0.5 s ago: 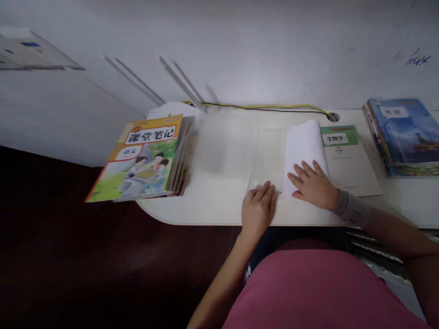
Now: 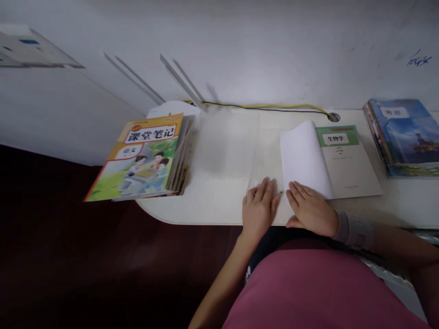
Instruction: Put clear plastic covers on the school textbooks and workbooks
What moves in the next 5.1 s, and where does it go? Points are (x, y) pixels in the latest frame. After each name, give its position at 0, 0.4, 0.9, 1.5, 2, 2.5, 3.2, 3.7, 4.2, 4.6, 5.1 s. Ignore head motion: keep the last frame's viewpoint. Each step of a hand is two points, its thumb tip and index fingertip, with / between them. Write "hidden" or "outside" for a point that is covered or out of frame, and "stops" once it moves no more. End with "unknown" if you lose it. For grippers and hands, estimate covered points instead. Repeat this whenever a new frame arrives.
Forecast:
left hand: (277, 197)/(272, 182) (284, 204)/(282, 187) (280, 206)/(281, 189) (283, 208)/(283, 193) (292, 212)/(289, 198) (291, 212)/(285, 190) (321, 214)/(309, 179) (331, 197)/(311, 169) (322, 192)/(301, 169) (324, 195)/(300, 172) (278, 195)/(262, 175)
right hand: (286, 227)/(287, 191) (284, 220)/(283, 188) (287, 219)/(281, 188) (295, 228)/(283, 197) (295, 183)/(282, 180) (299, 163)/(296, 145) (311, 144)/(308, 132) (310, 147)/(310, 134) (305, 154)/(308, 135) (304, 155)/(306, 136) (293, 163)/(290, 147)

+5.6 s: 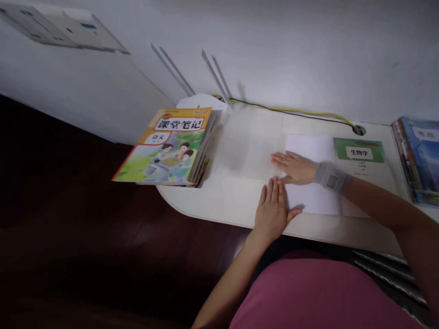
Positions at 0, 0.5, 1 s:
left hand: (302, 210)/(282, 183) (296, 203)/(283, 183) (276, 196)/(275, 178)
right hand: (276, 183)/(270, 162) (274, 147)/(272, 133) (276, 174)/(273, 175)

